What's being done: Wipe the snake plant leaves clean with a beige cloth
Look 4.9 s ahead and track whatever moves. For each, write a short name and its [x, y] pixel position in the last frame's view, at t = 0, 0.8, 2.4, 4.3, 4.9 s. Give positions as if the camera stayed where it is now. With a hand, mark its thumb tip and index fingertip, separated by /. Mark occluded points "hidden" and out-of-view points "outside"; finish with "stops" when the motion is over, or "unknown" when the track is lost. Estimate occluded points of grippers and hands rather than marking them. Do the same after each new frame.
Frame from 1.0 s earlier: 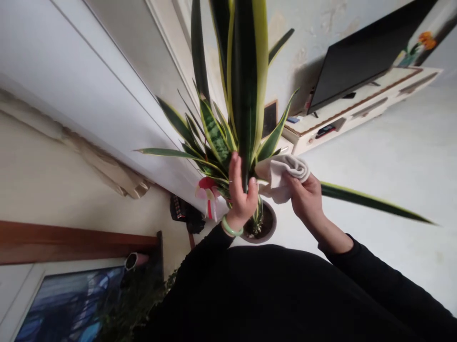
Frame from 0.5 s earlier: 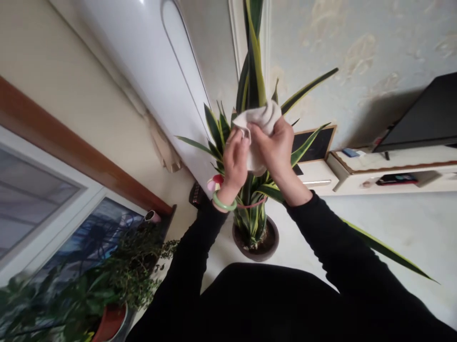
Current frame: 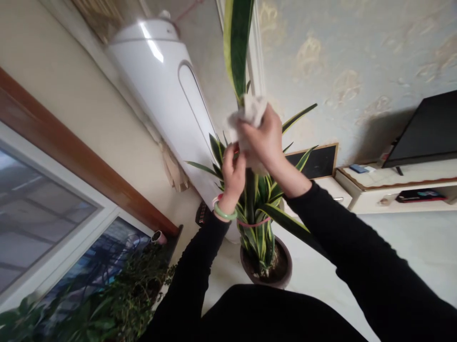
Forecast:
beige cloth: [247, 123] hidden [248, 159] [253, 220] [260, 225]
left hand: [242, 150]/[240, 137] [257, 120]/[245, 108] [237, 155]/[236, 159] [242, 186]/[246, 183] [248, 194]/[246, 189]

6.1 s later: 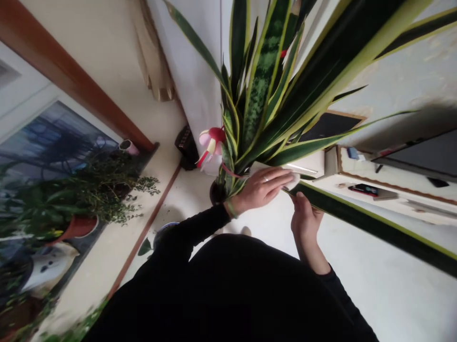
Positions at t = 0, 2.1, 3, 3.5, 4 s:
beige cloth: [274, 175] [306, 187] [237, 185] [246, 183] [261, 161]
left hand: [283, 183]/[299, 180] [315, 195]/[332, 189] [230, 187]/[233, 183] [239, 188]/[245, 182] [265, 162]/[260, 143]

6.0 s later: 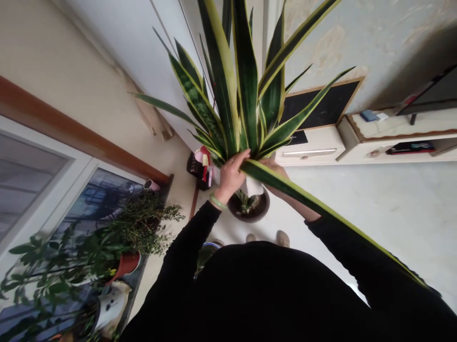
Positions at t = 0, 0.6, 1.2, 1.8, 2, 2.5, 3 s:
beige cloth: [252, 185] [247, 181] [250, 180] [309, 147] [299, 168] [280, 147] [254, 160]
left hand: [245, 164]/[253, 151] [237, 148]/[233, 158] [236, 153]/[237, 156] [270, 157]/[258, 158] [259, 159]/[255, 159] [238, 156]/[239, 158] [239, 156]/[240, 155]
right hand: [258, 165]/[253, 165] [248, 174]/[247, 175] [249, 172]/[249, 177] [318, 140]/[305, 140] [310, 152]/[298, 150] [282, 142]/[269, 141] [246, 175]/[243, 175]

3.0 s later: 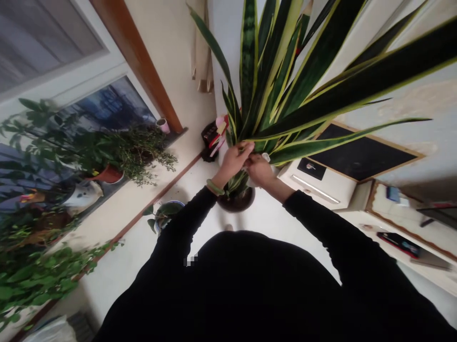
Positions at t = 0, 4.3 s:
beige cloth: [264, 159] [406, 127]
left hand: [253, 145]/[255, 145] [309, 162]/[300, 163]
right hand: [247, 166]/[246, 165] [405, 115]/[381, 114]

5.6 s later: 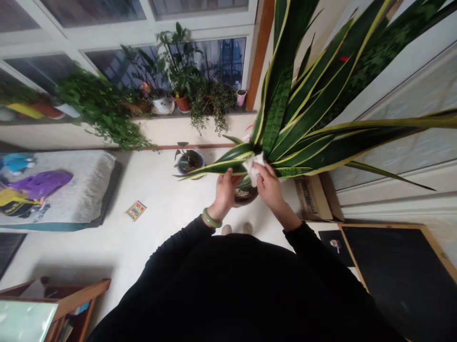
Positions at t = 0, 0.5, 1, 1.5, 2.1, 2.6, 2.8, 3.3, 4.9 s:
beige cloth: [253, 167] [248, 166] [228, 166] [222, 165] [253, 168] [268, 121] [264, 150] [271, 139] [421, 17]
left hand: [232, 165]/[233, 168] [227, 168]/[230, 163] [209, 168]/[218, 158] [201, 168]/[212, 160] [197, 161]/[207, 151] [217, 162]/[221, 157] [218, 163]/[222, 159] [217, 163]/[223, 160] [295, 151]/[296, 128]
right hand: [257, 175]/[251, 165] [246, 178]/[245, 161] [224, 181]/[210, 164] [218, 180]/[202, 164] [252, 177]/[249, 161] [276, 119]/[267, 112] [265, 147]/[264, 147] [272, 133]/[274, 143] outside

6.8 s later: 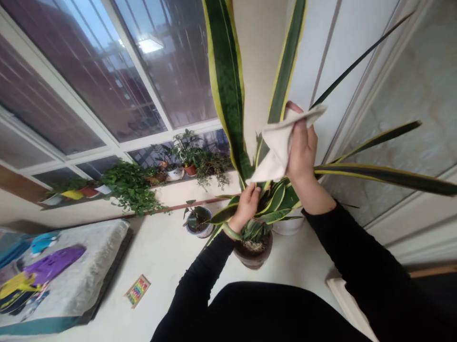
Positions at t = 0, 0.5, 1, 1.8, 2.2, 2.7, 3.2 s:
beige cloth: [280, 144] [279, 165] [264, 151] [306, 30] [271, 102] [271, 91] [255, 185]
left hand: [261, 186]/[264, 179] [260, 186]/[262, 178] [263, 188]/[268, 182] [263, 188]/[268, 187] [263, 188]/[267, 184] [262, 188]/[267, 182] [247, 183]/[250, 183]
right hand: [301, 119]/[284, 109] [284, 157]/[282, 145] [267, 125]/[268, 126] outside [273, 76]/[277, 78] [274, 71]/[276, 72] [257, 178]/[257, 175]

